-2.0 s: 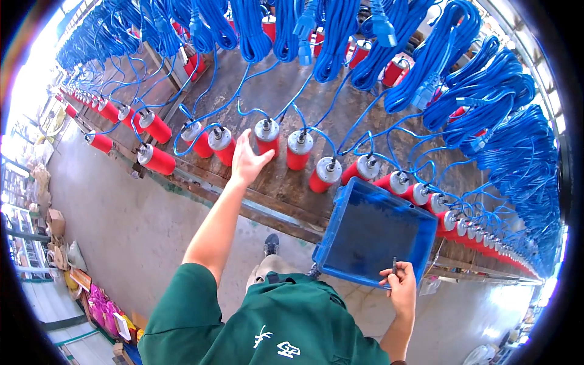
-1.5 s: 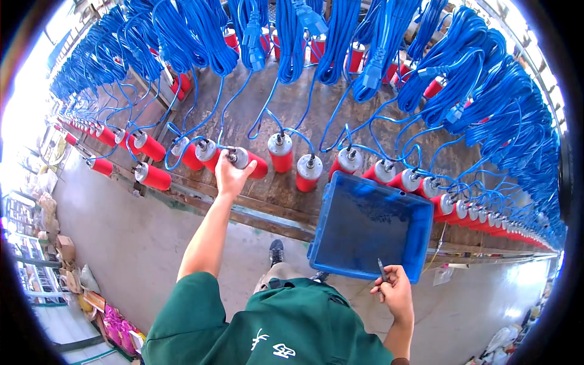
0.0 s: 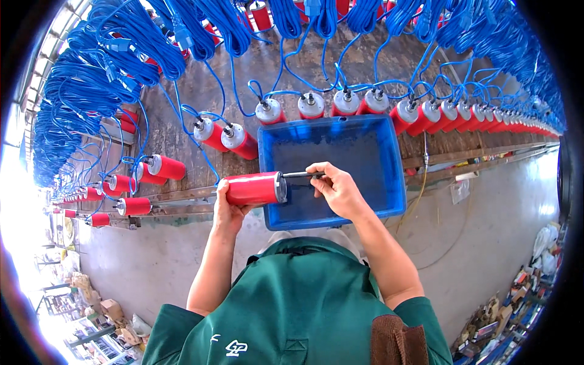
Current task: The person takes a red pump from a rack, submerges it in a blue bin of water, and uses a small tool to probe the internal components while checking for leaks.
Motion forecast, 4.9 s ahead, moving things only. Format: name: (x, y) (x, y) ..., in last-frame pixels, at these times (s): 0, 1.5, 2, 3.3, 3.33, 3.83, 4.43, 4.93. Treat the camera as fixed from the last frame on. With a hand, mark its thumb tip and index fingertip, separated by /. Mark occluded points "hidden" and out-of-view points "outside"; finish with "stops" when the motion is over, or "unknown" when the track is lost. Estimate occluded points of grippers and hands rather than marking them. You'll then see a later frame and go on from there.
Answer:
left hand: (223, 179)/(241, 178) (227, 179)/(238, 176) (231, 177)/(241, 175) (237, 175)/(248, 174) (237, 175)/(248, 174) (231, 175)/(243, 172) stops
right hand: (314, 181)/(309, 172) (326, 168)/(327, 180) (327, 182)/(325, 171) (328, 171)/(326, 165) (328, 171)/(326, 164) (322, 163)/(327, 180) (321, 162)/(318, 165) (312, 182)/(318, 165)

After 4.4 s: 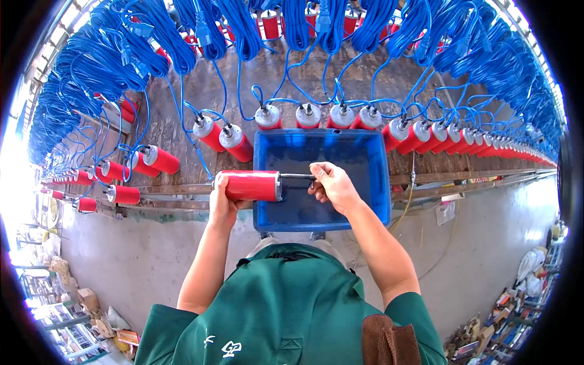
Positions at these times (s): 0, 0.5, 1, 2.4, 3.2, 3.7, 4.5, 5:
red pump with blue cord: (250, 186) (249, 184) (246, 185) (251, 185) (251, 184) (286, 179) (312, 171) (312, 171)
thin metal probe tube: (299, 176) (297, 175) (292, 172) (301, 171) (300, 171) (329, 172) (349, 174) (349, 174)
metal air chuck on yellow hose: (413, 167) (413, 167) (411, 165) (339, 200) (331, 196) (435, 185) (413, 165) (413, 167)
left hand: (224, 174)/(232, 172) (221, 174)/(231, 172) (212, 176)/(226, 175) (222, 175)/(230, 173) (225, 174)/(232, 172) (269, 169)/(261, 167) (294, 189)/(287, 183) (300, 214)/(299, 201)
right hand: (312, 169)/(309, 173) (302, 187)/(309, 172) (406, 169)/(414, 167) (334, 167)/(327, 170) (331, 162)/(324, 167) (425, 193)/(418, 201) (411, 179)/(414, 165) (411, 210)/(415, 205)

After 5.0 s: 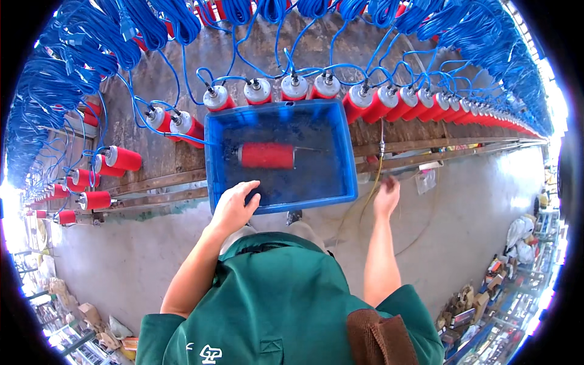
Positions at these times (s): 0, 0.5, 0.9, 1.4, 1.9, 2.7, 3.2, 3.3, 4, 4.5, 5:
red pump with blue cord: (266, 155) (266, 155) (266, 155) (266, 155) (266, 155) (271, 145) (269, 151) (270, 153) (262, 149) (227, 155) (206, 173)
thin metal probe tube: (309, 150) (309, 150) (309, 150) (309, 150) (309, 150) (308, 139) (310, 147) (310, 147) (305, 151) (275, 154) (254, 157)
left hand: (259, 196)/(258, 182) (256, 197)/(256, 187) (257, 198)/(257, 188) (257, 196)/(258, 187) (259, 184)/(260, 174) (266, 158)/(273, 134) (263, 165)/(274, 137) (263, 166)/(275, 137) (252, 162)/(275, 135) (217, 169)/(244, 138) (210, 189)/(218, 154)
right hand: (385, 181)/(389, 176) (334, 264)/(334, 260) (342, 234)/(342, 230) (335, 247)/(335, 243) (339, 240)/(338, 238) (336, 257)/(334, 254) (330, 265)/(328, 263) (330, 264)/(328, 262) (363, 220)/(361, 216) (288, 159)/(296, 165) (268, 155)/(265, 146)

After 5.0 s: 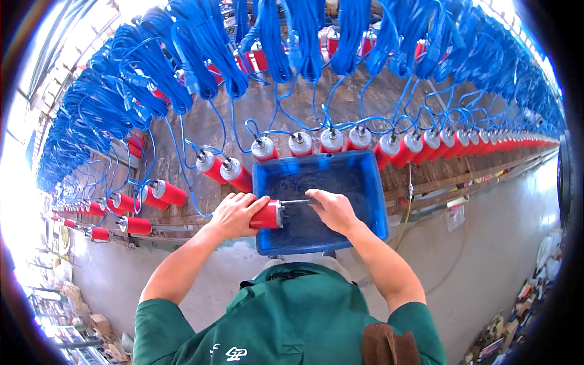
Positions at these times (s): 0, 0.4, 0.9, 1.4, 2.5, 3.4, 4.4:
red pump with blue cord: (255, 214) (254, 216) (257, 216) (260, 217) (260, 217) (261, 217) (212, 208)
thin metal probe tube: (298, 202) (297, 204) (300, 205) (301, 206) (296, 208) (305, 194) (314, 215)
left hand: (257, 228)/(267, 197) (256, 229)/(267, 199) (257, 231)/(269, 200) (259, 230)/(272, 201) (260, 229)/(273, 201) (259, 231)/(273, 201) (205, 204)/(198, 197)
right hand: (311, 200)/(309, 192) (309, 213)/(302, 197) (312, 216)/(306, 198) (315, 214)/(312, 203) (293, 212)/(299, 205) (293, 205)/(302, 196) (302, 224)/(305, 208)

